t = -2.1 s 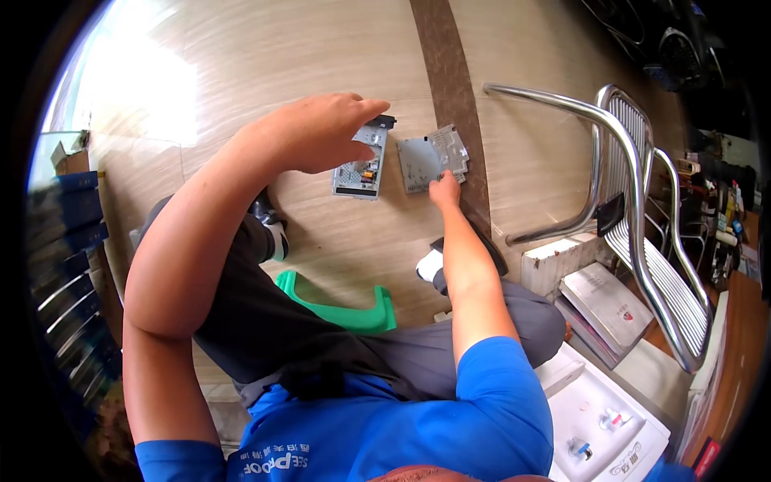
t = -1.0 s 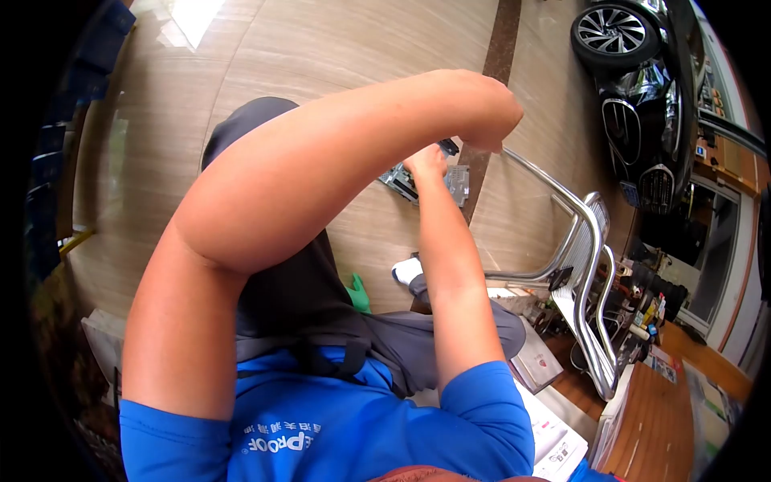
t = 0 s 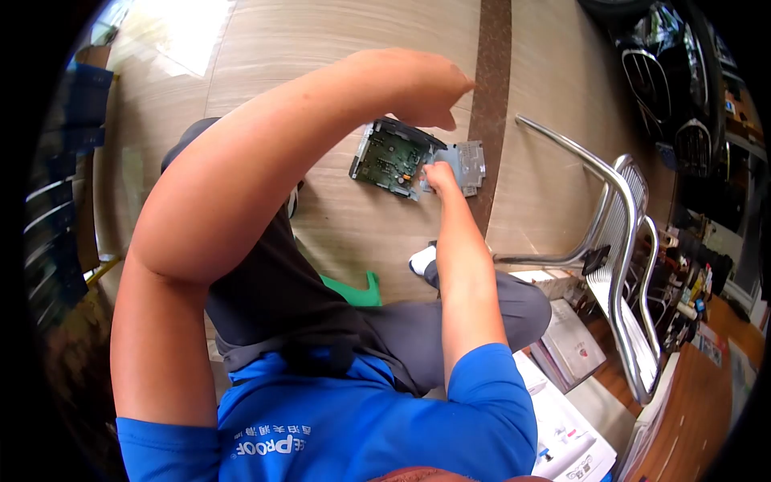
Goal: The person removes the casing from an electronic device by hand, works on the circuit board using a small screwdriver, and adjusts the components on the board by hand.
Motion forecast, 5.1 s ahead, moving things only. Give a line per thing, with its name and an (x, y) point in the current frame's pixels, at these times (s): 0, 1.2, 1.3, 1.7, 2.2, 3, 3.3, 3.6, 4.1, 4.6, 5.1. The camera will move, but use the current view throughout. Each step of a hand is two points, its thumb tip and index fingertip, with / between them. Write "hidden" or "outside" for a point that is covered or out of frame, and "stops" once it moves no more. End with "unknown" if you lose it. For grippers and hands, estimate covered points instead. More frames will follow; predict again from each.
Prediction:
small green-handled screwdriver: (423, 176) (507, 139) (510, 136) (467, 154) (430, 157) (426, 157) stops
left hand: (441, 124)/(457, 91) (484, 134)/(473, 131) (476, 129)/(474, 129) (486, 131)/(498, 103) (455, 113)/(467, 85) (456, 115)/(466, 88) (455, 115)/(465, 88) (454, 116)/(464, 89) (449, 123)/(460, 96) (454, 122)/(443, 107) (449, 128)/(454, 105)
right hand: (422, 165)/(423, 170) (524, 143)/(516, 139) (529, 144)/(519, 140) (468, 155)/(468, 150) (428, 159)/(435, 156) (426, 158)/(431, 155) (426, 157)/(431, 155) (426, 158)/(431, 155) (424, 154)/(426, 150) stops

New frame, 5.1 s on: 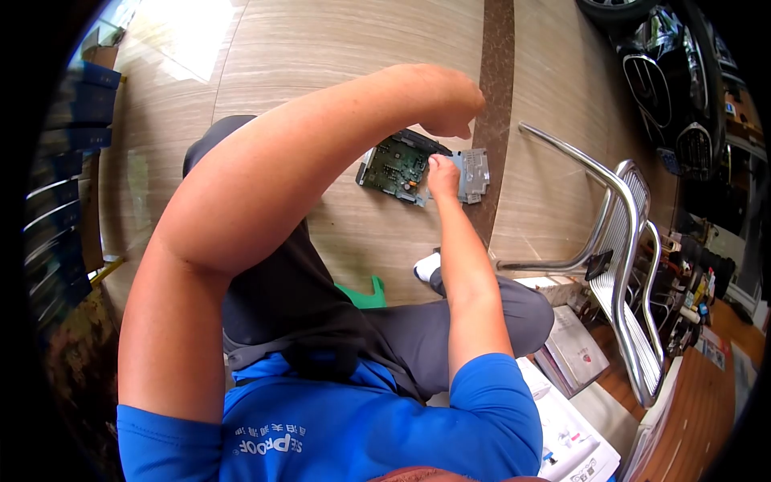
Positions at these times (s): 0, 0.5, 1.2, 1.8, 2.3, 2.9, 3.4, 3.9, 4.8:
left hand: (456, 135)/(461, 113) (456, 136)/(465, 113) (457, 140)/(462, 116) (455, 144)/(458, 120) (459, 149)/(454, 126) (455, 150)/(457, 126) (455, 150)/(456, 127) (453, 151)/(455, 127) (455, 152)/(449, 132)
right hand: (429, 157)/(431, 155) (431, 162)/(434, 155) (428, 158)/(436, 166) (433, 164)/(432, 159) (433, 166)/(441, 167) (426, 161)/(430, 158) stops

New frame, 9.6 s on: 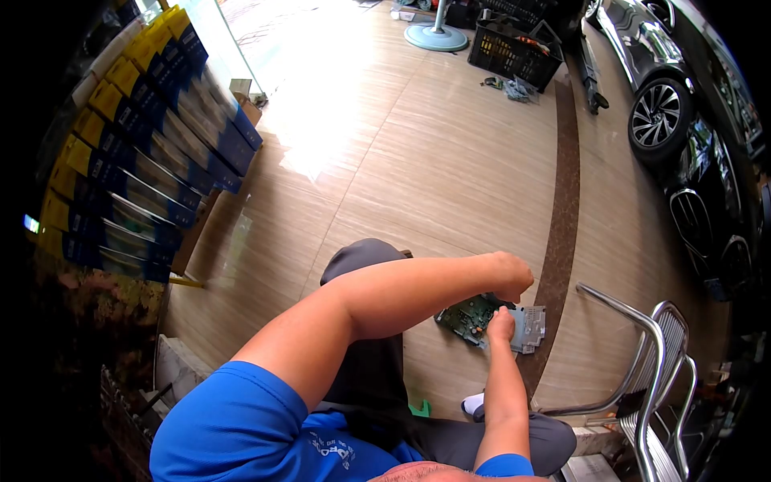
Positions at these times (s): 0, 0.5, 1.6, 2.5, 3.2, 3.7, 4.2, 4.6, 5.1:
small green-handled screwdriver: (495, 312) (494, 311) (498, 310) (500, 312) (505, 313) (554, 320) (571, 320) (581, 321) (594, 318)
left hand: (513, 302)/(512, 291) (512, 301)/(510, 290) (512, 303)/(511, 291) (515, 303)/(517, 288) (507, 294)/(512, 281) (512, 288)/(529, 278) (521, 309)/(535, 298) (538, 306)/(539, 300) (546, 296)/(547, 293)
right hand: (495, 311)/(498, 314) (492, 310)/(495, 309) (496, 308)/(500, 308) (499, 313)/(503, 308) (505, 311)/(507, 308) (567, 320)/(562, 319) (590, 323)/(582, 322) (598, 324)/(590, 322) (612, 327)/(607, 321)

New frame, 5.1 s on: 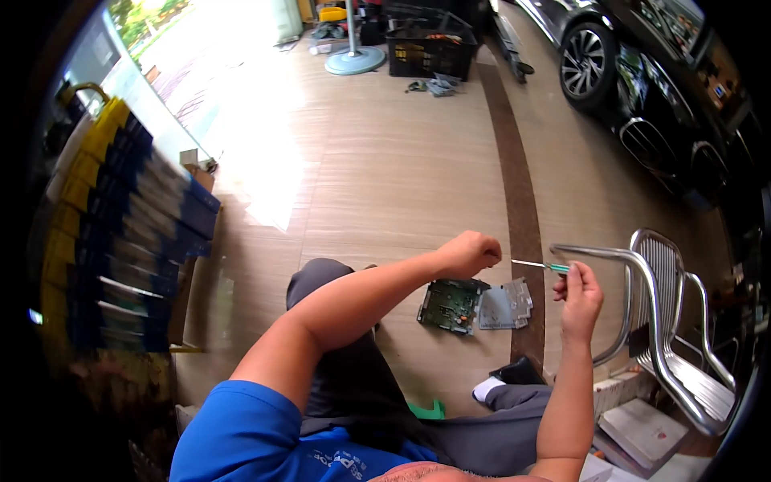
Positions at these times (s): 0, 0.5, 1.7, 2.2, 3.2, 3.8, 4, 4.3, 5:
small green-handled screwdriver: (549, 266) (558, 279) (545, 258) (539, 265) (508, 329) (503, 322) (505, 321) (512, 309) (477, 312)
left hand: (494, 261)/(496, 259) (513, 260)/(519, 257) (526, 260)/(521, 255) (523, 272)/(519, 263) (502, 268)/(501, 257) (488, 267)/(491, 253) (486, 266)/(488, 252) (488, 269)/(491, 253) (475, 269)/(482, 250)
right hand: (572, 268)/(565, 265) (572, 255)/(561, 259) (533, 255)/(533, 259) (527, 263)/(525, 269) (501, 332)/(506, 332) (498, 323)/(504, 322) (499, 321)/(504, 321) (506, 308)/(510, 309) (478, 315)/(479, 309)

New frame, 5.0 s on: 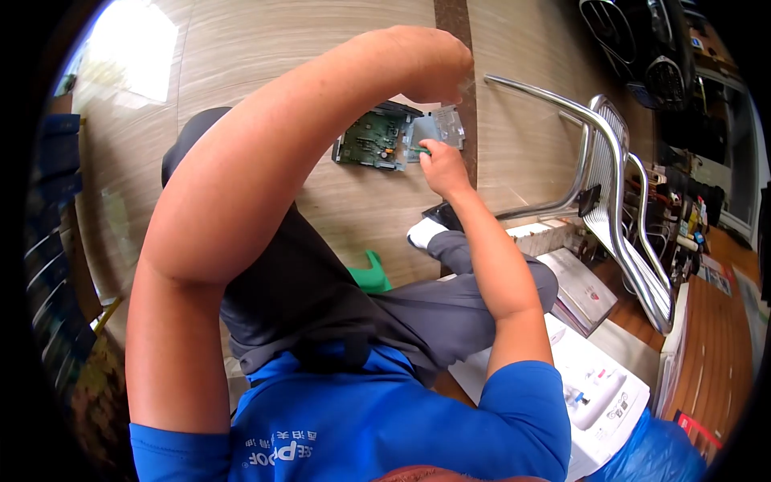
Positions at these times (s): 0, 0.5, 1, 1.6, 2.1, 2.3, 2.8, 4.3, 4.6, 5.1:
small green-handled screwdriver: (420, 149) (405, 153) stops
left hand: (447, 98)/(453, 72) (443, 81)/(438, 60) (439, 80)/(433, 55) (435, 78)/(428, 57) (438, 80)/(429, 61) (436, 81)/(430, 62) (436, 83)/(432, 62) (440, 90)/(438, 66) stops
right hand: (423, 154)/(423, 146) (409, 157)/(410, 151) (407, 158)/(408, 156) (405, 157)/(407, 157) (406, 158)/(406, 159) (406, 158)/(407, 159) (404, 161)/(401, 158) (404, 165)/(403, 161) (404, 163)/(403, 163) (400, 159)/(405, 154)

